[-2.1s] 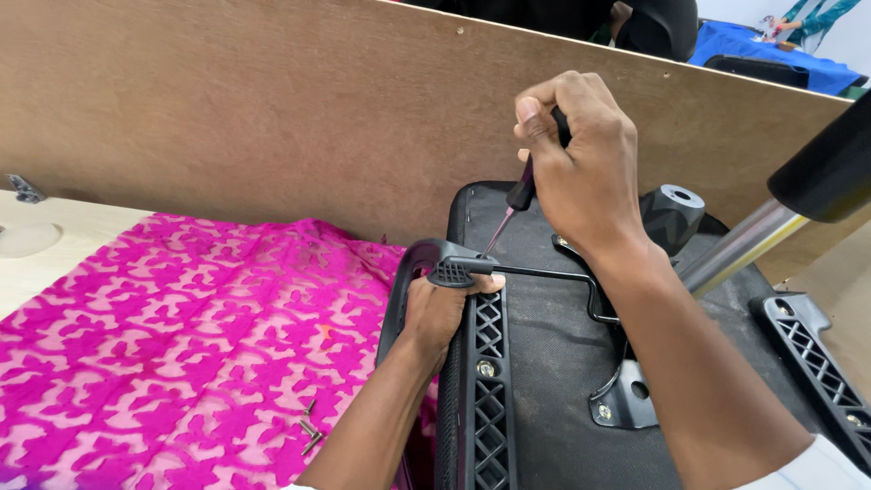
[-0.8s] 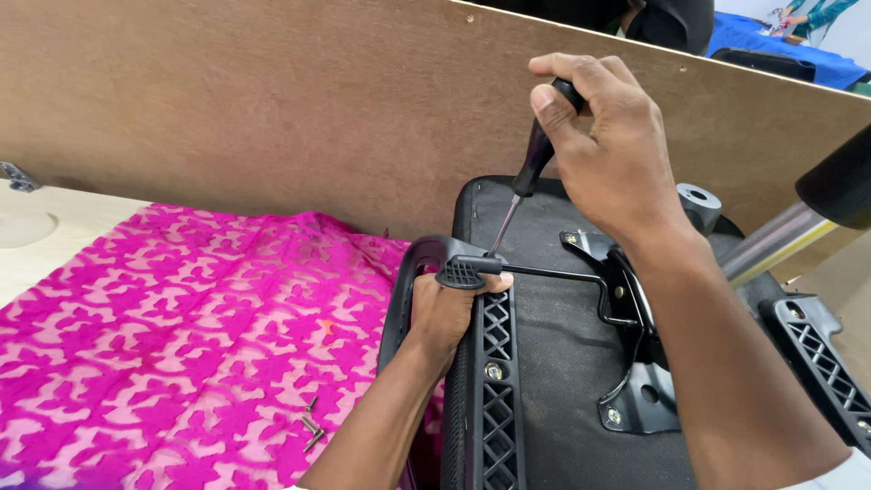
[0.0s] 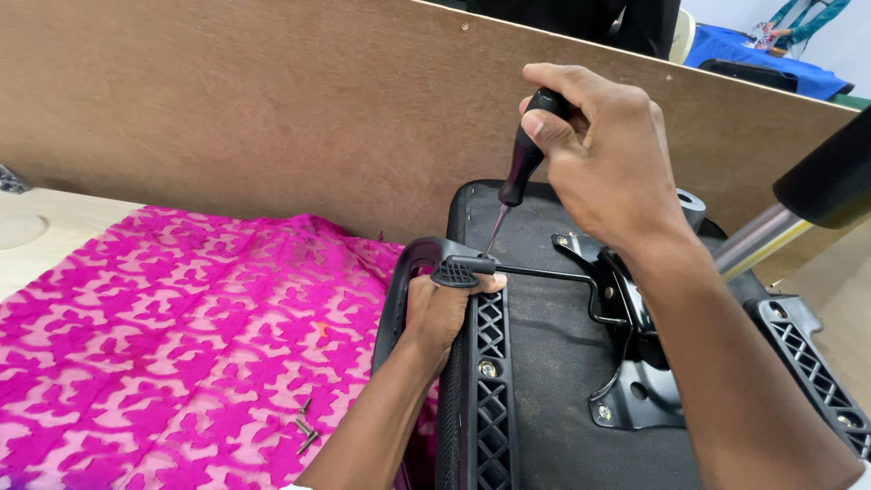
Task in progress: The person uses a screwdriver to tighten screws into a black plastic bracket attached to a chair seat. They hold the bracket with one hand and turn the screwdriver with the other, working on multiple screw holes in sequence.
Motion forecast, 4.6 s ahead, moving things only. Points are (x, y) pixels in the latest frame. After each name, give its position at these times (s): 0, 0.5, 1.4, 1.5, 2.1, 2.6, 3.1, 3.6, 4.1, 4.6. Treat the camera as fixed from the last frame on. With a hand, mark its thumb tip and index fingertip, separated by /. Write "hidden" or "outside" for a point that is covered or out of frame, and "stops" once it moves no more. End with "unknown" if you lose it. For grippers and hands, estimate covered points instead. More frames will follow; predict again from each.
black-handled screwdriver: (520, 171) (515, 169) (530, 178) (524, 174) (516, 176) (520, 175) (531, 171) (533, 171) (533, 177) (549, 176)
left hand: (498, 280)/(493, 286) (497, 282)/(491, 285) (498, 282)/(490, 283) (498, 281)/(489, 277) (498, 283)/(491, 278) (496, 285)/(497, 289) (505, 280)/(472, 281) (545, 326)/(452, 285) (541, 330)/(452, 282) (538, 333)/(446, 285)
right hand: (528, 115)/(534, 69) (523, 104)/(524, 66) (525, 113)/(547, 84) (543, 112)/(549, 69) (523, 115)/(528, 72) (535, 116)/(535, 70) (550, 99)/(545, 66) (523, 113)/(533, 68) (519, 135)/(537, 84) (557, 129)/(568, 77)

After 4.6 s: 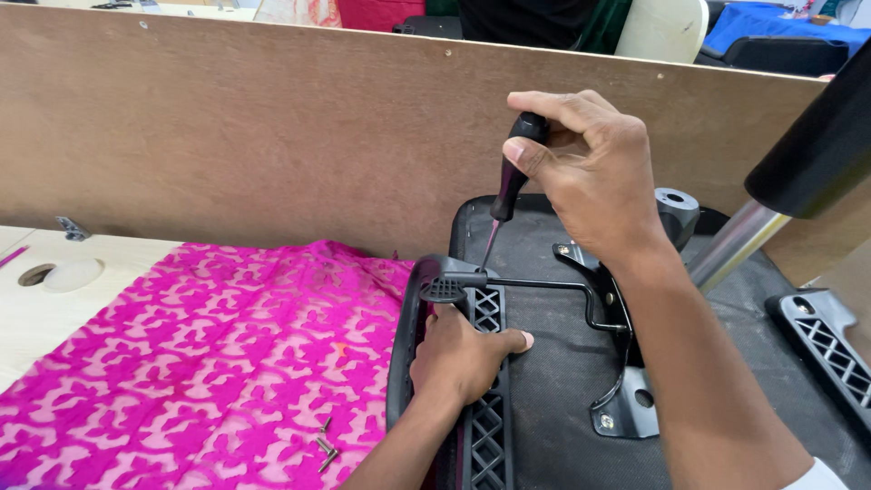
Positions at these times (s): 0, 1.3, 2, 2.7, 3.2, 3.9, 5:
right hand: (510, 147)/(513, 98) (480, 143)/(495, 103) (541, 149)/(532, 100) (515, 158)/(531, 104) (524, 149)/(533, 93) (483, 148)/(502, 96) (483, 146)/(500, 113)

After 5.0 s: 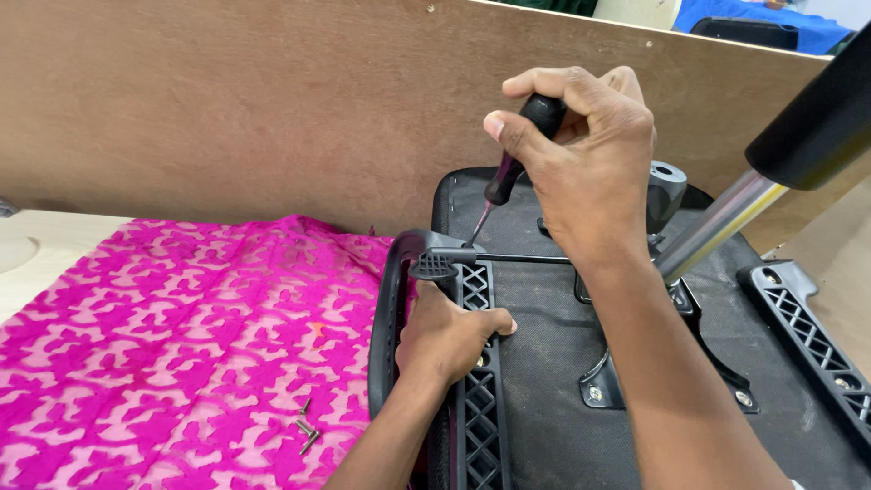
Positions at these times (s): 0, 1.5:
right hand: (490, 120)/(509, 83) (528, 124)/(540, 66)

